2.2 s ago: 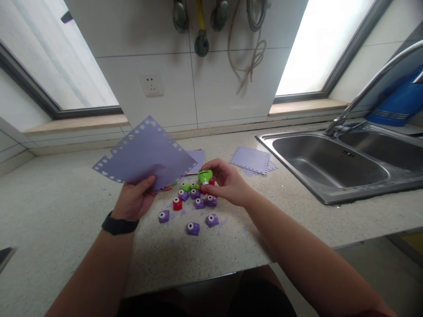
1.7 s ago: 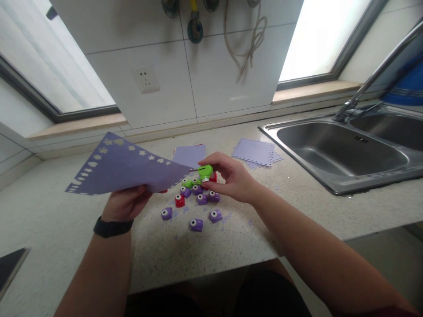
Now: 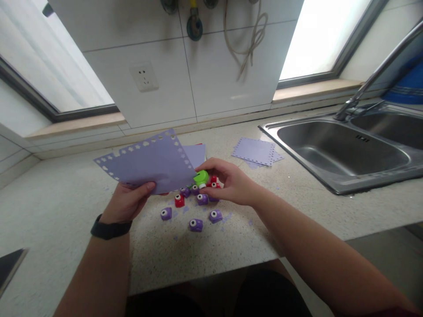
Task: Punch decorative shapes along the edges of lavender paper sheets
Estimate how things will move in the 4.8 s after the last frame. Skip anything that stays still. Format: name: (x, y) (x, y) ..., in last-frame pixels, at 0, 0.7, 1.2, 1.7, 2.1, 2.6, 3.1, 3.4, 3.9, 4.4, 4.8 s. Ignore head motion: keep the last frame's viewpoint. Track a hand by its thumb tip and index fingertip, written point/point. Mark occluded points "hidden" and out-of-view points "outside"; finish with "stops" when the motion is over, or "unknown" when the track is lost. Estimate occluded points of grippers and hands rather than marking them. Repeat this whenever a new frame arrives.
lavender paper sheet with punched edges: (149, 165) (160, 166) (163, 165) (164, 167) (166, 168) stops
green craft punch: (202, 179) (203, 175) (203, 172) (203, 171) (204, 170) (206, 168) (206, 167) (206, 168) (205, 170) stops
left hand: (157, 183)/(149, 166) (164, 185)/(162, 176) (166, 186)/(163, 173) unknown
right hand: (201, 192)/(195, 173) (200, 188)/(199, 169) (200, 187)/(202, 167) (200, 184)/(201, 167) (202, 178)/(201, 165) (205, 173)/(203, 163) (205, 173)/(203, 163) (205, 174)/(202, 163) (202, 176)/(202, 164) (201, 179)/(202, 165) (200, 180)/(199, 168)

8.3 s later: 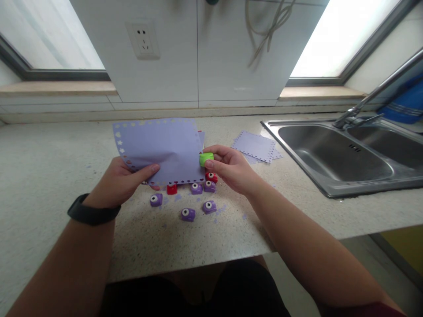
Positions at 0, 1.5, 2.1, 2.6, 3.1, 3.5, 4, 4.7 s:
lavender paper sheet with punched edges: (160, 151) (161, 152) (163, 153) (166, 154) (167, 155) (170, 153) (171, 151) (142, 134)
green craft punch: (207, 159) (205, 161) (206, 162) (210, 165) (210, 166) (214, 155) (212, 154) (220, 151)
left hand: (159, 168)/(161, 158) (162, 167)/(165, 159) (163, 168)/(165, 172) (163, 171)/(165, 172) (162, 172)/(164, 168) (162, 165)/(164, 159) (164, 161)/(162, 147) (143, 147)/(140, 141)
right hand: (203, 163)/(201, 154) (200, 167)/(201, 157) (198, 174)/(205, 159) (198, 181)/(209, 163) (199, 183)/(210, 164) (206, 160)/(208, 155) (207, 154)/(208, 152) (209, 151)/(211, 152)

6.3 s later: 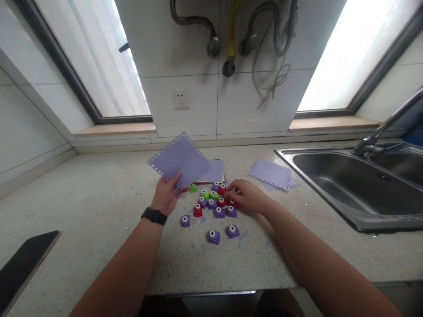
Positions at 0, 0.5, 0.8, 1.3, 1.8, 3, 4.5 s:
lavender paper sheet with punched edges: (180, 161) (180, 162) (184, 163) (197, 173) (191, 168) (187, 179) (193, 173)
purple craft punch: (231, 211) (231, 211) (232, 211) (232, 184) (230, 181) (229, 192) (227, 190)
left hand: (183, 174)/(178, 168) (183, 175)/(180, 169) (186, 176)/(184, 170) (193, 182)/(192, 176) (191, 180)/(188, 172) (189, 182)/(183, 180) (196, 186)/(193, 184)
right hand: (225, 193)/(227, 194) (229, 211)/(230, 207) (233, 217)/(232, 212) (231, 188)/(233, 182) (230, 190)/(231, 182) (222, 202)/(231, 191) (221, 201)/(227, 186)

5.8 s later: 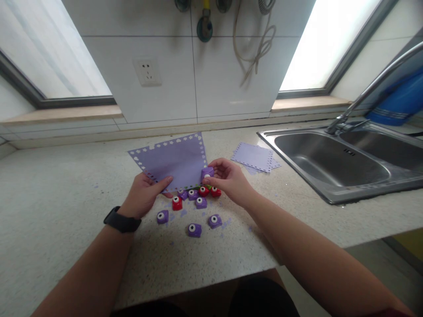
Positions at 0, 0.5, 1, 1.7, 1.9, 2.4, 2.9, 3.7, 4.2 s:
right hand: (202, 183)/(209, 169) (206, 173)/(209, 166) (208, 170)/(209, 165) (209, 169)/(210, 165) (208, 169)/(210, 165) (208, 170)/(210, 165) (208, 170)/(210, 165) (207, 172)/(211, 165) (206, 174)/(212, 165)

